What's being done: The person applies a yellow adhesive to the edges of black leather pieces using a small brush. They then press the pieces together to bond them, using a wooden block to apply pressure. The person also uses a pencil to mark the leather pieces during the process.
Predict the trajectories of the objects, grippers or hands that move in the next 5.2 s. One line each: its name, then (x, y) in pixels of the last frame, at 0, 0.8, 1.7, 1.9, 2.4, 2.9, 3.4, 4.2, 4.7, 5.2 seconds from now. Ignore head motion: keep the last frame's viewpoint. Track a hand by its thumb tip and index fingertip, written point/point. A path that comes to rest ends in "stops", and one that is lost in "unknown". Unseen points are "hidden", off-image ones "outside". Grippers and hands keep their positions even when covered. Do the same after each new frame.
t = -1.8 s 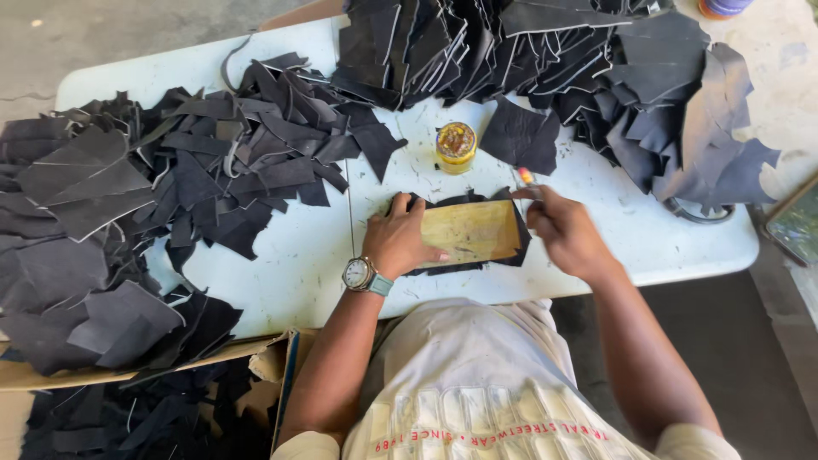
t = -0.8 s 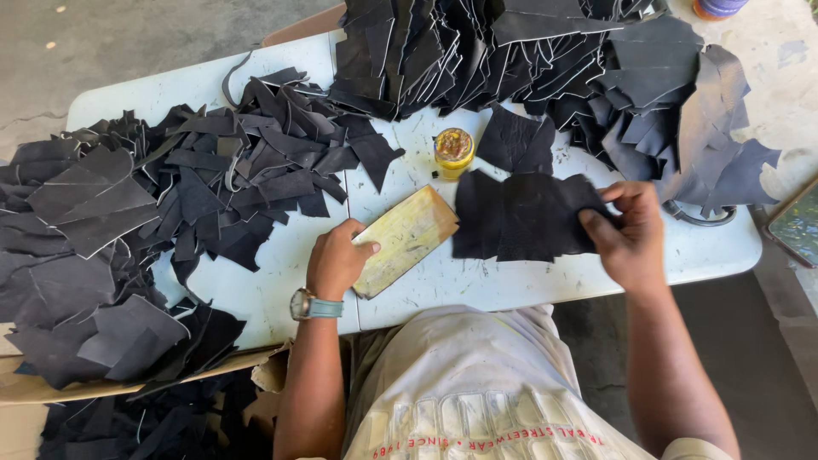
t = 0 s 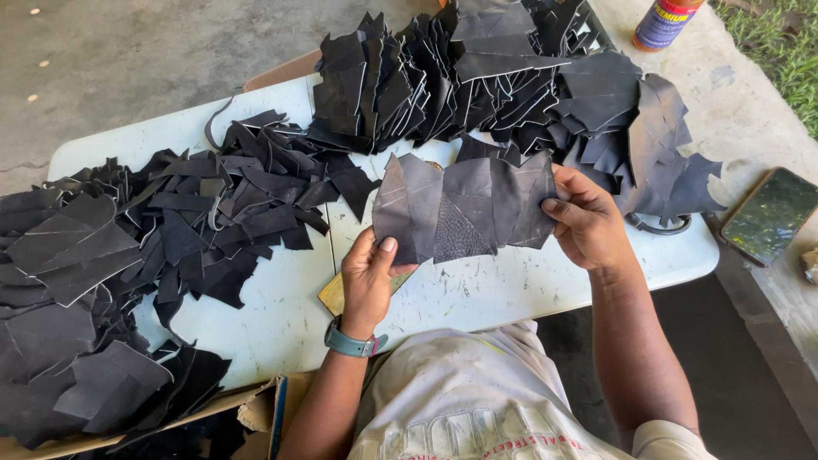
yellowish rectangular wooden block: (358, 284) (358, 284) (358, 284) (358, 284) (402, 252) (434, 251) (522, 204) (485, 209) stops
black pencil with orange end: hidden hidden (506, 221) (506, 221) (539, 196) (543, 172) (680, 135) (582, 232) (464, 151) (464, 151)
wide black leather patchwork panel: (465, 207) (447, 214) (481, 81) (487, 58) stops
squarish black leather piece: (486, 149) (486, 149) (486, 149) (486, 149) (486, 149) (499, 157) (572, 143) stops
small glass jar of yellow glue: (420, 184) (420, 184) (420, 184) (420, 184) (420, 184) (420, 184) (420, 184) (418, 185) (451, 218) (416, 214)
round glue-crusted jar lid: (419, 175) (419, 175) (419, 175) (419, 175) (419, 175) (419, 175) (419, 175) (417, 176) (450, 212) (561, 278)
left hand: (391, 239)/(399, 225) (362, 249)/(373, 229) (439, 331)/(448, 298) (405, 292)/(391, 245) (410, 294)/(403, 251) (440, 296)/(435, 257) (534, 251)/(524, 211) (434, 213)/(399, 181) (463, 227)/(452, 210) (439, 230)/(424, 210)
right hand: (550, 207)/(543, 174) (528, 215)/(521, 175) unknown

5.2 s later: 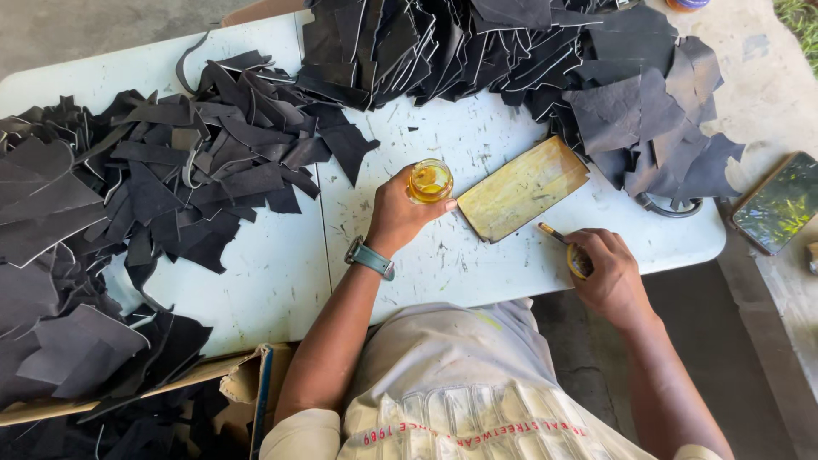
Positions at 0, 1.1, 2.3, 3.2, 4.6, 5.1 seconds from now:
yellowish rectangular wooden block: (523, 189) (490, 148) (499, 141) stops
small glass jar of yellow glue: (429, 184) (465, 196) (478, 167) (475, 181) stops
round glue-crusted jar lid: (579, 262) (530, 192) (537, 200) hidden hidden hidden
narrow tapered black leather strip: hidden hidden hidden (380, 199) (387, 212) (383, 218)
left hand: (454, 203)/(437, 179) (476, 222)/(461, 184) (271, 180)/(264, 180) (382, 185)/(383, 175) (387, 203)/(382, 193) (388, 208)/(366, 180)
right hand: (571, 260)/(567, 236) (516, 193)/(529, 165) (538, 193)/(546, 187) (481, 201)/(482, 173) (483, 212)/(479, 185) (483, 206)/(479, 185)

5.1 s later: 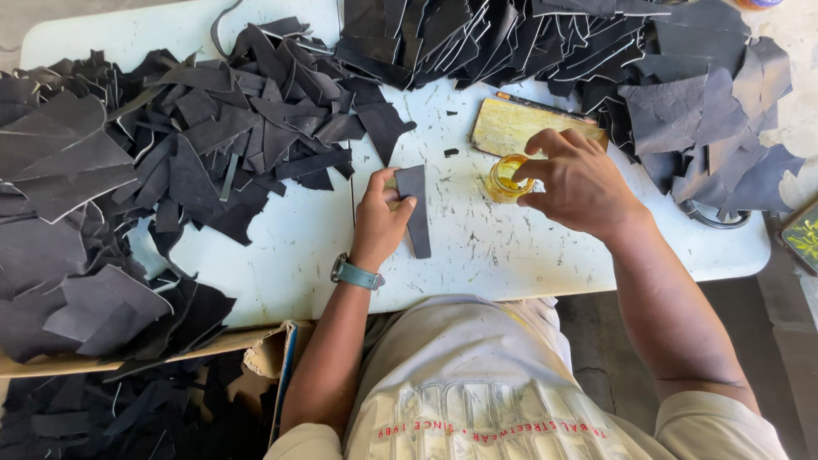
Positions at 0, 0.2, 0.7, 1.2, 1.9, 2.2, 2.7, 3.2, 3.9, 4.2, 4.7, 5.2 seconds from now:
small glass jar of yellow glue: (509, 180) (508, 180) (499, 186) (507, 189) (509, 187) (503, 187) (509, 194) stops
round glue-crusted jar lid: hidden hidden (574, 210) (578, 208) (596, 189) (596, 189) (596, 189) (596, 189) (577, 192) (573, 195) (588, 195) (588, 195)
narrow tapered black leather strip: (415, 210) (399, 190) (413, 208) (413, 208) (413, 208) (413, 208) (413, 208) (413, 208) (408, 218) (403, 220) (414, 246) (401, 209)
left hand: (415, 198)/(395, 168) (469, 211)/(441, 147) (516, 211)/(494, 153) (391, 192)/(381, 175) (512, 210)/(501, 161) (509, 207)/(495, 172) (515, 220)/(505, 172) (510, 223)/(500, 172) (410, 205)/(383, 176) (411, 207)/(389, 174) (403, 238)/(431, 229) (397, 206)/(381, 185)
right hand: (517, 204)/(514, 182) (519, 198)/(516, 185) (604, 159)/(599, 151) (570, 237)/(576, 205) (512, 215)/(520, 190) (505, 206)/(507, 193) (541, 172)/(550, 176) (626, 170)/(632, 187) (577, 196)/(599, 178) (564, 208)/(583, 181) (549, 222)/(591, 165) (506, 241)/(495, 207)

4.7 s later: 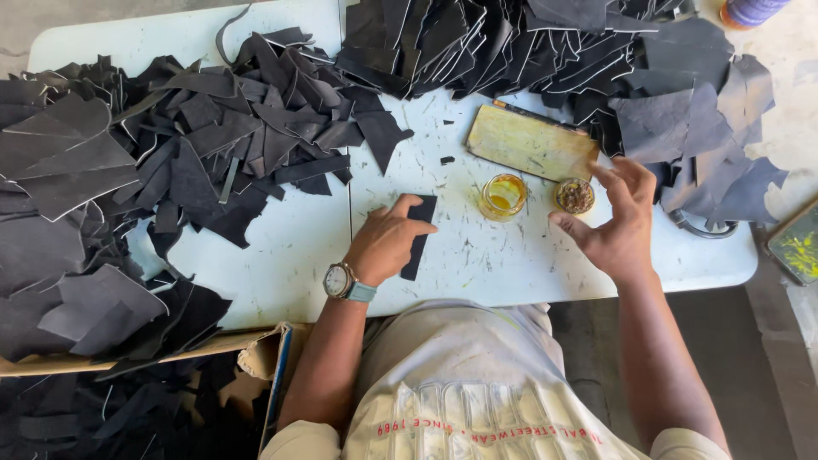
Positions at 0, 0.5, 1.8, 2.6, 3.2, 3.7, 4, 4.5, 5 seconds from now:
round glue-crusted jar lid: (574, 195) (574, 195) (574, 195) (574, 195) (574, 195) (584, 182) (593, 189) stops
narrow tapered black leather strip: (417, 238) (405, 200) (460, 214) (456, 226) (452, 231) (436, 227) stops
left hand: (405, 235)/(432, 226) (400, 203)/(385, 183) (449, 215)/(452, 185) (447, 219)/(451, 193) (443, 221)/(451, 184) (430, 216)/(434, 182) stops
right hand: (548, 218)/(588, 162) (506, 237)/(495, 204) (562, 256)/(540, 186) (516, 247)/(506, 206) (513, 247)/(495, 221) (575, 206)/(585, 197) (568, 216)/(612, 171) (503, 245)/(497, 204) (516, 237)/(504, 199)

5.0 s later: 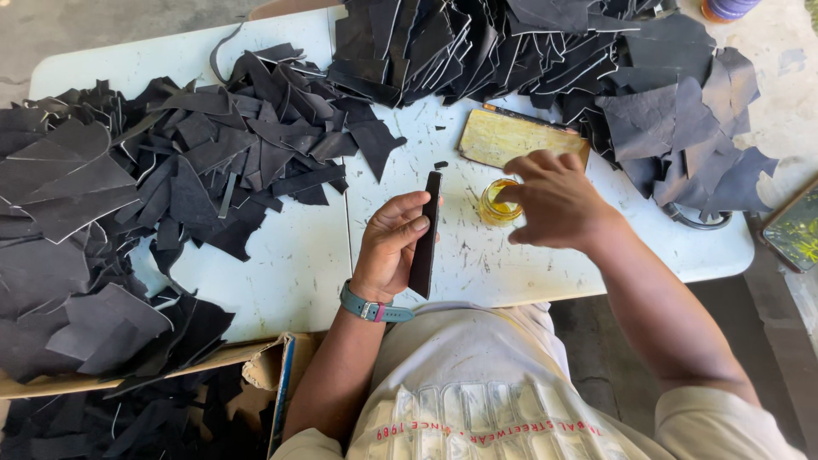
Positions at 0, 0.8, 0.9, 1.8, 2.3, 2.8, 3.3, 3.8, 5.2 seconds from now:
narrow tapered black leather strip: (426, 235) (455, 242) (454, 241) (449, 219) (453, 215) (441, 217) (436, 209) (429, 217) (452, 213)
left hand: (425, 222)/(427, 195) (457, 232)/(465, 195) (455, 231)/(464, 194) (450, 224)/(450, 190) (452, 232)/(449, 184) (440, 229)/(438, 183) (442, 222)/(431, 183) (432, 228)/(420, 187) (445, 241)/(448, 196)
right hand: (510, 240)/(496, 204) (522, 261)/(500, 203) (519, 262)/(494, 216) (503, 284)/(487, 244) (516, 276)/(502, 247) (504, 268)/(499, 195) (556, 246)/(579, 169) (557, 212)/(580, 170) (537, 280)/(507, 211)

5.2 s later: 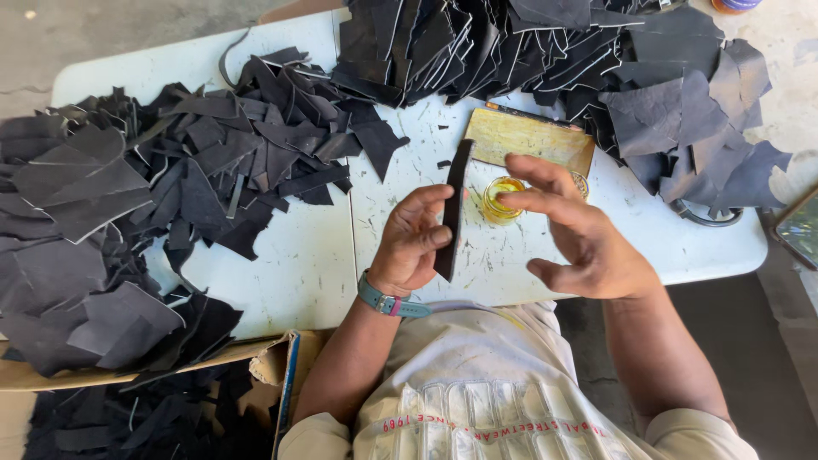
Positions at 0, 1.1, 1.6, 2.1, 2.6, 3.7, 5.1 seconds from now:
narrow tapered black leather strip: (452, 210) (453, 197) (451, 197) (452, 207) (458, 220) (433, 206) (429, 200)
left hand: (446, 237)/(449, 193) (445, 230)/(450, 178) (445, 224)/(447, 172) (445, 231)/(449, 184) (444, 248)/(456, 197) (431, 227)/(431, 177) (426, 203)/(416, 172)
right hand: (536, 275)/(504, 205) (507, 229)/(469, 203) (500, 276)/(463, 262) (498, 260)/(469, 242) (512, 214)/(487, 179) (473, 286)/(444, 276) (499, 259)/(494, 229)

